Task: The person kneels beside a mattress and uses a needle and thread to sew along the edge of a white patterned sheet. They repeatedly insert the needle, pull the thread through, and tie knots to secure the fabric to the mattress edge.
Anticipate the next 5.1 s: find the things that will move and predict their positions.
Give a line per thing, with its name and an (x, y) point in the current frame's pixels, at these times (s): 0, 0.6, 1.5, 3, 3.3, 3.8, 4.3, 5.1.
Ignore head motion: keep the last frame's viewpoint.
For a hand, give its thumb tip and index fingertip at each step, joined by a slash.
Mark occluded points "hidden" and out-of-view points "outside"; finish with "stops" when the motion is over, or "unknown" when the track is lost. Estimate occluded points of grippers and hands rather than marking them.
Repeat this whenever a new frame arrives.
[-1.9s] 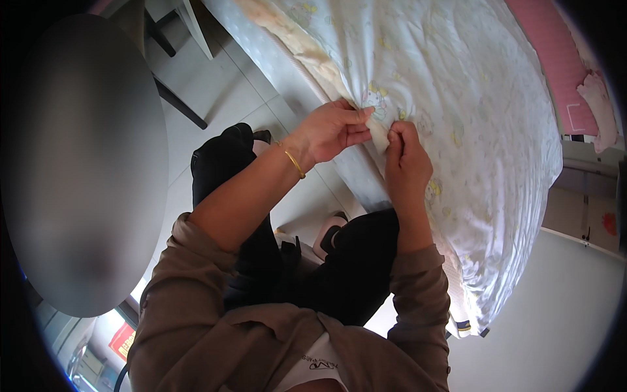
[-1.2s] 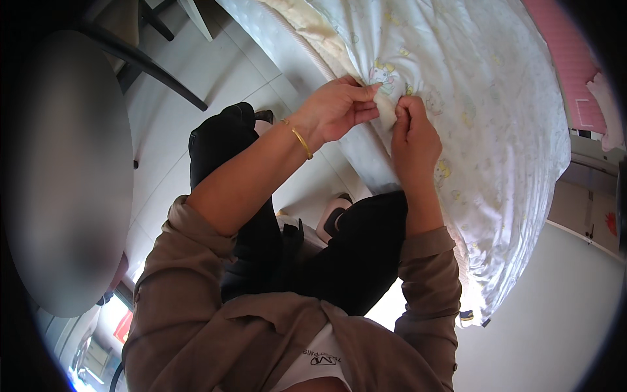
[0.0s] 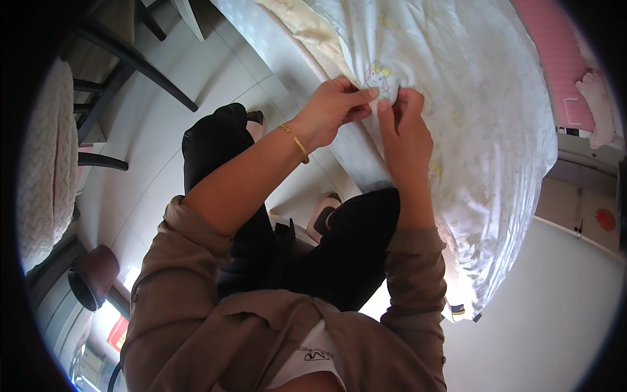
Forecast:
white patterned sheet: (460, 103) (449, 62) (455, 73) (451, 90) stops
red-capped needle tube: hidden (449, 111) (366, 83) (396, 102) (393, 100) (384, 97) (365, 87) (399, 101)
left hand: (376, 89)/(370, 90) (374, 88)/(372, 87) (375, 93)/(371, 91) (362, 67)/(361, 67) (361, 67)/(362, 66) (357, 74)/(355, 73) (354, 76)/(353, 77) (354, 59)/(351, 66)
right hand: (380, 107)/(400, 97) (421, 110)/(432, 99) (378, 81)/(372, 77) (386, 100)/(385, 96) (384, 99)/(382, 95) (378, 98)/(379, 95) (361, 87)/(368, 86) (379, 97)/(379, 93)

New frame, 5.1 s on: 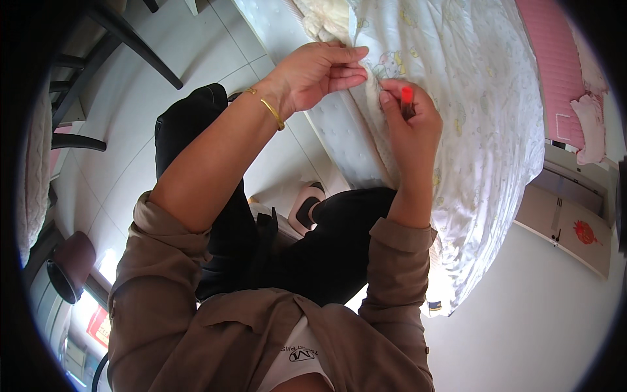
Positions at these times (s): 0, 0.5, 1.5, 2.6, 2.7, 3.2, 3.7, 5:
white patterned sheet: (465, 98) (464, 98) (467, 77) (453, 103) (458, 110) (469, 76) (464, 77) (457, 88)
red-capped needle tube: (407, 101) (409, 97) (416, 84) (535, 75) (588, 115) (436, 76) (407, 81) (380, 69)
left hand: (366, 50)/(361, 56) (369, 52)/(364, 56) (375, 55)/(364, 61) (365, 28)/(364, 31) (366, 26)/(365, 32) (359, 20)/(355, 28) (363, 26)/(354, 36) (360, 32)/(345, 38)
right hand: (387, 94)/(386, 89) (386, 86)/(388, 85) (392, 72)/(399, 68) (523, 55)/(510, 47) (576, 101)/(565, 93) (412, 64)/(405, 61) (389, 73)/(389, 72) (381, 75)/(378, 68)

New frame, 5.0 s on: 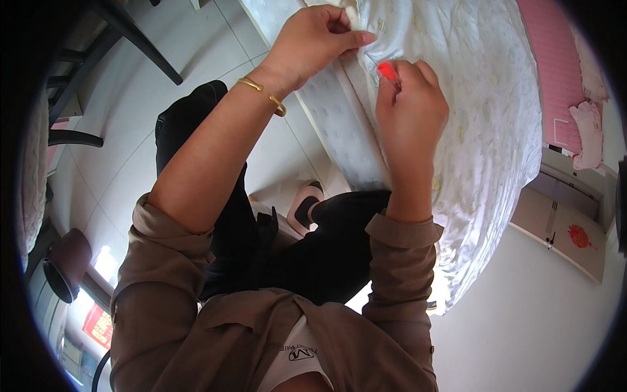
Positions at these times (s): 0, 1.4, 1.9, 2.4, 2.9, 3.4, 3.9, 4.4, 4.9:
white patterned sheet: (465, 98) (468, 103) (464, 103) (463, 96) (460, 97) (459, 49) (473, 72) (468, 77) (463, 73)
sewing needle with thread: hidden (373, 65) (367, 66) (359, 60) hidden hidden hidden hidden (350, 58)
left hand: (372, 37)/(356, 41) (367, 35)/(348, 40) (364, 44)/(339, 41) (362, 48)/(340, 45) (364, 50)/(341, 49) (357, 55)/(334, 54) (351, 51)/(327, 53) (347, 49)/(326, 52) (354, 38)/(337, 42)
right hand: (391, 81)/(389, 74) (393, 86)/(389, 81) (379, 82)/(380, 80) (371, 80)/(372, 79) (372, 77)/(371, 75) (366, 80)/(364, 74) (359, 75)/(357, 70) (356, 72)/(355, 67) (368, 71)/(365, 70)

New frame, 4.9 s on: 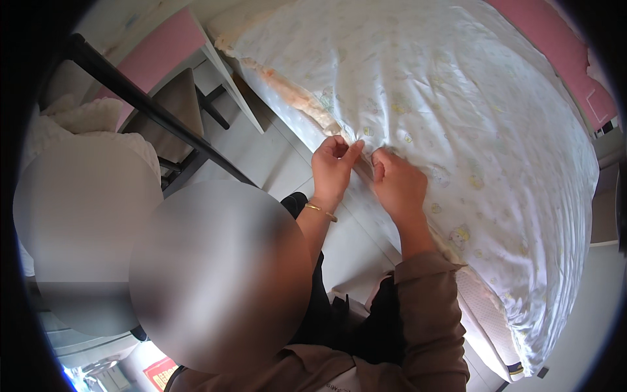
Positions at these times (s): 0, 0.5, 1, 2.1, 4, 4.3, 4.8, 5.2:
white patterned sheet: (451, 127) (455, 121) (452, 117) (476, 146) (477, 149) (478, 151) (480, 156) (481, 159)
sewing needle with thread: (364, 160) (357, 159) (350, 157) hidden (343, 133) (346, 135) (352, 144) hidden
left hand: (361, 144)/(351, 151) (362, 141)/(354, 143) (367, 145)/(356, 151) (360, 127)/(360, 135) (367, 144)/(358, 133) (369, 144)/(359, 132) (378, 150)/(371, 141) (379, 147)/(371, 146)
right hand: (381, 164)/(379, 164) (384, 162)/(383, 163) (385, 162)/(386, 165) (384, 154)/(381, 157) (382, 152)/(385, 136) (389, 157)/(389, 147) (384, 163)/(388, 157) (391, 166)/(394, 164)

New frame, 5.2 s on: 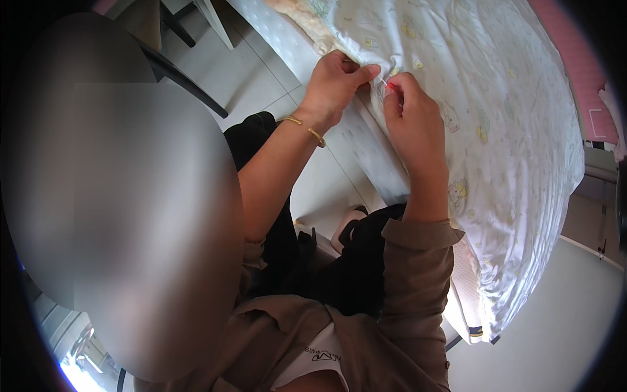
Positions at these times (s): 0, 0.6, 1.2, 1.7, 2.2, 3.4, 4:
red-capped needle tube: (391, 87) (391, 93) (392, 101) (394, 102) (402, 118) (431, 312) (382, 205)
sewing needle with thread: hidden hidden hidden (374, 56) (353, 61) hidden hidden
left hand: (379, 67)/(368, 65) (379, 64)/(364, 62) (383, 75)/(394, 75) (376, 63)/(388, 74) (342, 36)/(352, 40) (409, 139)/(413, 140) (435, 76)/(426, 81)
right hand: (393, 91)/(396, 90) (397, 92)/(399, 95) (395, 83)/(378, 87) (401, 81)/(384, 90) (401, 99)/(390, 109) (423, 264)/(414, 260) (369, 211)/(368, 206)

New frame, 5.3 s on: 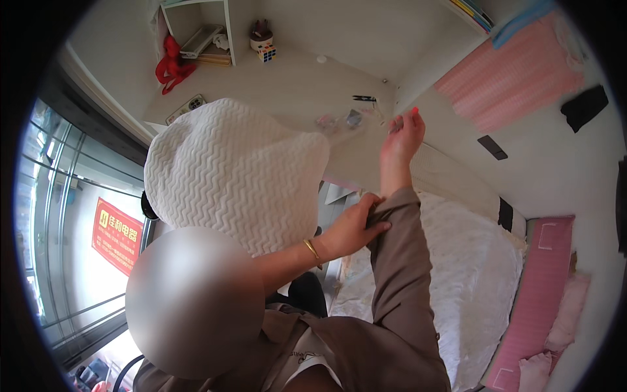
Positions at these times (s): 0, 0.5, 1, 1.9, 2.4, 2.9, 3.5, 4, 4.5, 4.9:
red-capped needle tube: (413, 113) (374, 68) (340, 62) (338, 83) (338, 83) hidden hidden hidden hidden hidden
small round white spool: (321, 59) (321, 59) (321, 59) (321, 57) (369, 70) (426, 277) (386, 302) (363, 314) hidden hidden
left hand: (389, 227)/(381, 204) (398, 127)/(399, 118) (411, 103)/(410, 97) (370, 132)/(369, 130) (381, 162)/(381, 158) (367, 303)/(368, 301) (330, 289)/(328, 290) (340, 285)/(337, 282) (337, 293)/(338, 291) (330, 286)/(333, 278)
right hand: (408, 113)/(414, 111) (361, 74)/(365, 68) (339, 68)/(339, 66) (321, 59)/(317, 55) (378, 77)/(363, 70) (429, 276)/(428, 271) (363, 328)/(359, 328) (361, 308)/(357, 310) (371, 320)/(367, 318) (358, 318)/(355, 315)

